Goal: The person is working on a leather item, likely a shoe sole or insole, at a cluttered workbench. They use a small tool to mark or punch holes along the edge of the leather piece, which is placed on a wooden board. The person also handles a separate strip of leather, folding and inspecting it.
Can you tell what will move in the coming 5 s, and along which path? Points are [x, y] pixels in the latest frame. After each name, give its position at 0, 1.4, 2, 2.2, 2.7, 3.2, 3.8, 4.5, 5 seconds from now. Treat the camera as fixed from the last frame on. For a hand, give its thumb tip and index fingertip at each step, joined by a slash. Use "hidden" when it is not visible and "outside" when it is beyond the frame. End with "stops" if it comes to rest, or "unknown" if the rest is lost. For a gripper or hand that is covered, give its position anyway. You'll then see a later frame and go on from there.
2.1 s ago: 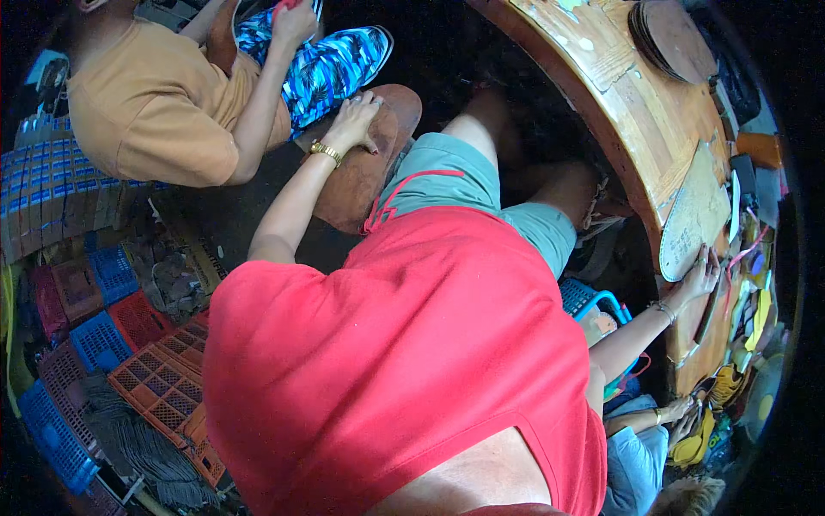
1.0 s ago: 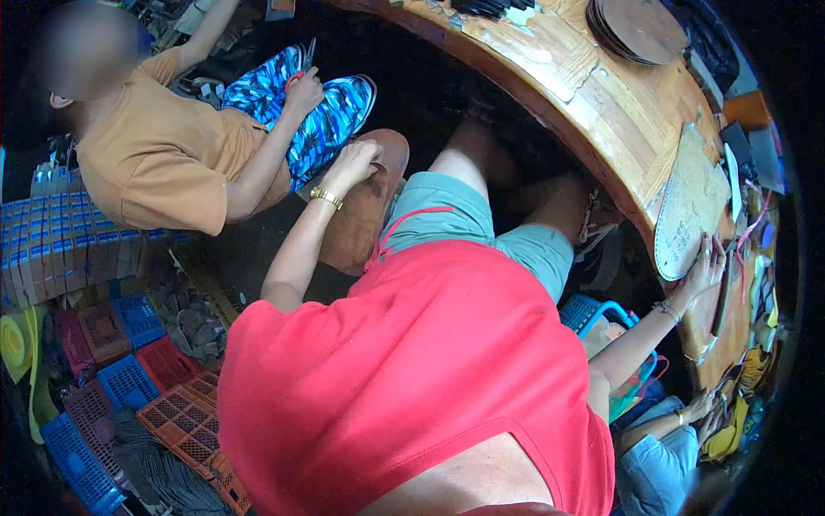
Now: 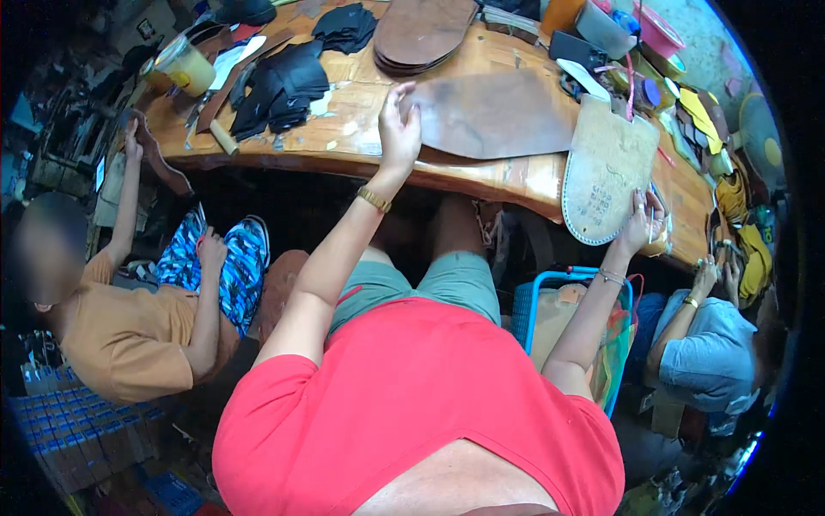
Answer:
brown rounded leather panel: [490, 116] [502, 109] [490, 102] [491, 101] [486, 96] [459, 85] stops
tan perforated cardboard template: [607, 170] [607, 170] [607, 170] [607, 170] [607, 170] [605, 154] [612, 148] [537, 118] [526, 121]
thin silver marking pen: [651, 222] [574, 124] [559, 121] [554, 120] [568, 128] [569, 166] [573, 161] [612, 146] [582, 138]
left hand: [419, 108]/[413, 85] [468, 133]/[457, 94] [463, 157]/[457, 124] [464, 156]/[460, 126] [463, 155]/[461, 125] [466, 156]/[458, 127] [461, 151]/[456, 127] [465, 153]/[461, 107] [463, 154]/[460, 103]
right hand: [636, 191]/[648, 193] [559, 114]/[553, 110] [549, 118]/[544, 120] [550, 116]/[544, 120] [571, 119]/[566, 115] [567, 157]/[592, 173] [582, 154]/[586, 155] [589, 115]/[591, 108] [569, 126]/[573, 120]

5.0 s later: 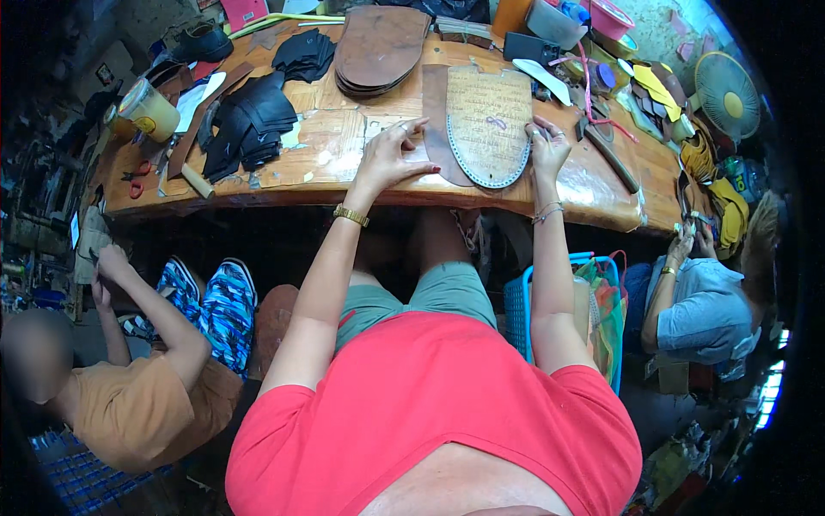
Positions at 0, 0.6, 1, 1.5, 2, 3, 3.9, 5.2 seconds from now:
tan perforated cardboard template: [489, 126] [487, 67] [474, 129] [475, 126] [466, 120] [468, 119] [469, 119] [511, 121]
thin silver marking pen: [544, 133] [468, 103] [486, 120] [533, 135] [521, 136] [524, 160] [524, 165] [513, 125]
left hand: [435, 169]/[425, 120] [432, 170]/[416, 110] [438, 174]/[417, 102] [442, 172]/[431, 128] [442, 167]/[424, 130] [439, 176]/[424, 133] [442, 178]/[430, 135] [112, 259]/[125, 251]
right hand: [529, 124]/[533, 117] [476, 90]/[476, 76] [480, 110]/[487, 103] [510, 130]/[520, 120] [495, 140]/[505, 117] [494, 166]/[509, 136] [491, 176]/[507, 137] [537, 128]/[542, 106]

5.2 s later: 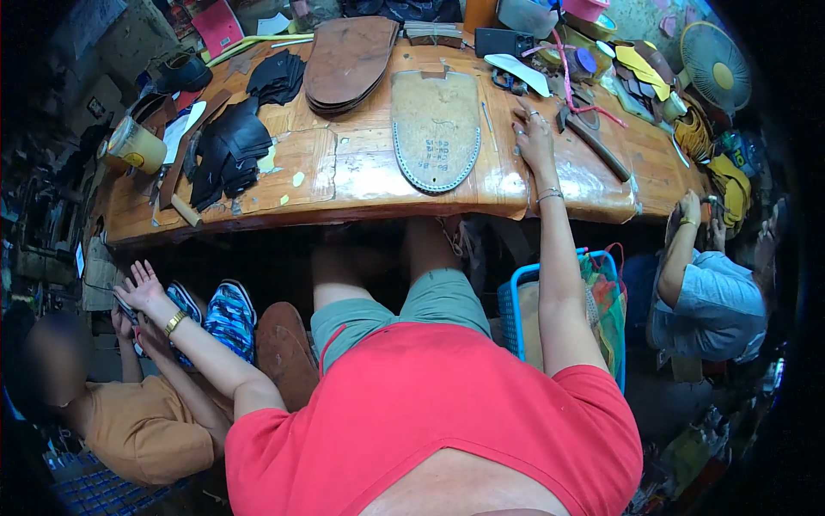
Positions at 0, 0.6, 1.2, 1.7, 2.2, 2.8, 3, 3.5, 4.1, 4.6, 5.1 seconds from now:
long curved brown leather strip: [126, 311] [126, 311] [116, 260] [125, 226] [425, 139] [453, 161] [447, 169] [398, 167] [398, 179] [384, 188] [469, 179]
thin silver marking pen: [489, 124] [489, 124] [510, 128] [514, 131] [511, 131] [503, 132] stops
left hand: [115, 287]/[127, 278] [109, 282]/[127, 276] [106, 265]/[120, 260] [132, 206]/[133, 209] [398, 124]/[397, 110] [418, 160]/[416, 136] [413, 173]/[406, 142] [405, 203]/[393, 162] [402, 185]/[386, 163] [390, 205]/[379, 187] [411, 228]/[409, 191]
right hand: [518, 124]/[521, 101] [513, 123]/[515, 112] [512, 121]/[512, 111] [517, 122]/[516, 112] [475, 134]/[470, 106] [490, 164]/[472, 146] [478, 173]/[459, 158] [432, 218]/[441, 205] [438, 197]/[440, 173] [433, 200]/[434, 171] [472, 186]/[476, 165]

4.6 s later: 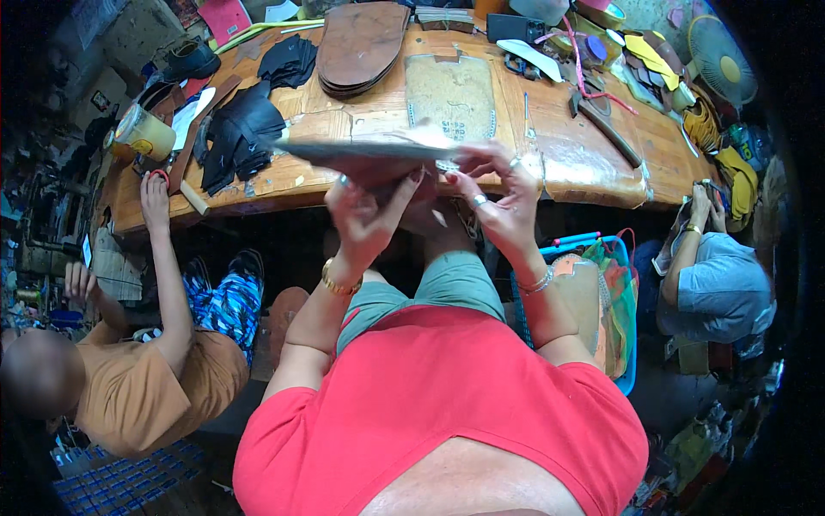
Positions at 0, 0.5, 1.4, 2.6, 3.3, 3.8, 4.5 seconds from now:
long curved brown leather strip: [402, 168] [483, 162] [446, 198] [440, 225] [447, 235] stops
left hand: [414, 181]/[403, 162] [434, 205]/[433, 166] [426, 176]/[424, 169] [439, 194]/[438, 198] [439, 205]/[436, 202] [438, 201]/[433, 205] [436, 198]/[438, 193]
right hand: [455, 177]/[456, 148] [494, 164]/[497, 143] [468, 159]/[469, 157] [460, 183]/[456, 169] [459, 208]/[461, 202] [460, 204]/[462, 202] [456, 202]/[458, 191]

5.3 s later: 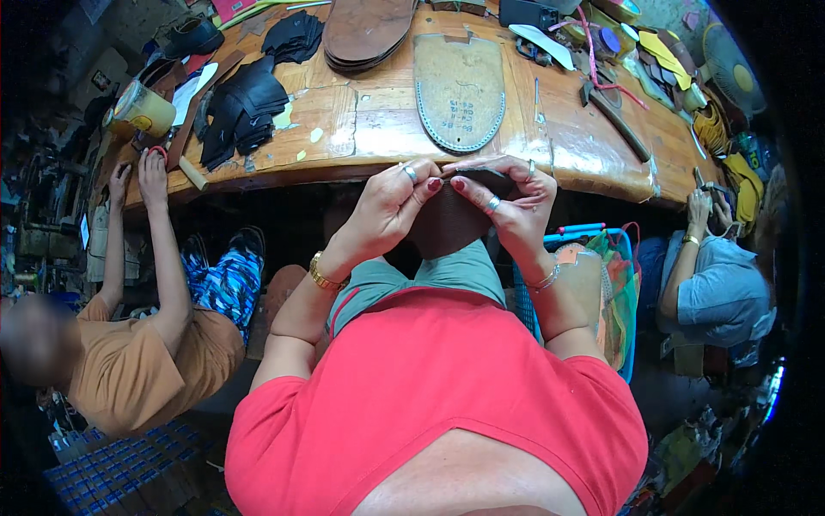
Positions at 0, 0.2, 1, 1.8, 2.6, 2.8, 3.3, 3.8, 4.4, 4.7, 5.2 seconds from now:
long curved brown leather strip: [451, 213] [451, 209] [407, 224] [420, 143] [419, 143] [421, 142] [418, 141] [412, 140] [438, 167] [434, 168] [445, 158]
left hand: [436, 181]/[432, 187] [436, 177]/[435, 179] [362, 244]/[355, 208] [398, 191]/[393, 190] [402, 197]/[399, 199] [405, 197]/[401, 199] [408, 197]/[400, 201] [394, 170]/[403, 172] [415, 206]/[412, 198] [421, 169]/[427, 147] [422, 163]/[418, 157]
right hand: [459, 185]/[469, 175] [462, 176]/[479, 160] [408, 322]/[452, 378] [446, 198]/[442, 201] [418, 210]/[415, 198] [414, 216]/[413, 198] [409, 221]/[412, 195] [409, 227]/[409, 205] [451, 149]/[443, 134] [442, 162]/[435, 144] [441, 159]/[442, 143]

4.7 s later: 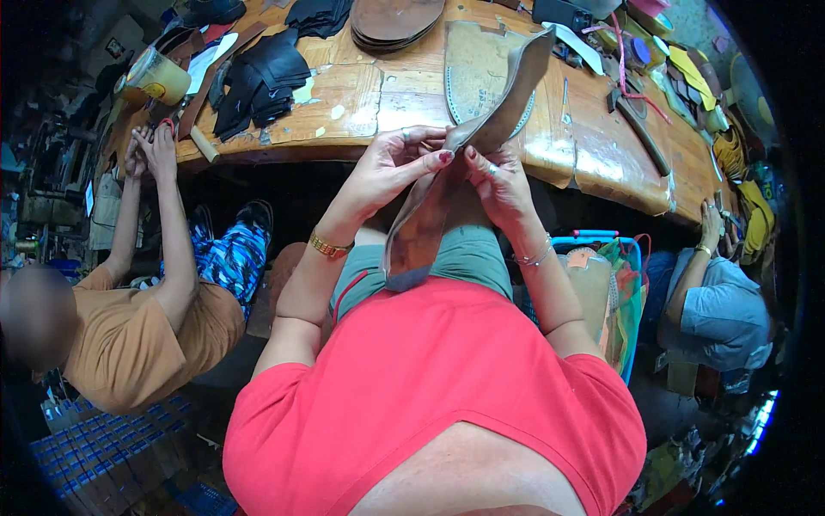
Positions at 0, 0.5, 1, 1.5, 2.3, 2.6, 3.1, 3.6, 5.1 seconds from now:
long curved brown leather strip: [459, 157] [472, 148] [469, 157] [463, 166] [464, 164] [465, 161] [510, 120] [508, 142] [459, 190]
left hand: [447, 157]/[454, 135] [448, 151]/[444, 145] [443, 154]/[450, 132] [443, 143]/[451, 138] [437, 139]/[445, 135] [450, 151]/[451, 140] [445, 153]/[463, 135] [440, 165]/[459, 139] [478, 146]/[473, 135]
right hand: [468, 152]/[462, 133] [467, 149]/[470, 133] [467, 144]/[470, 129] [469, 144]/[466, 132] [471, 145]/[464, 135] [483, 135]/[486, 118] [500, 138]/[510, 110] [480, 154]/[488, 128] [498, 140]/[507, 99]

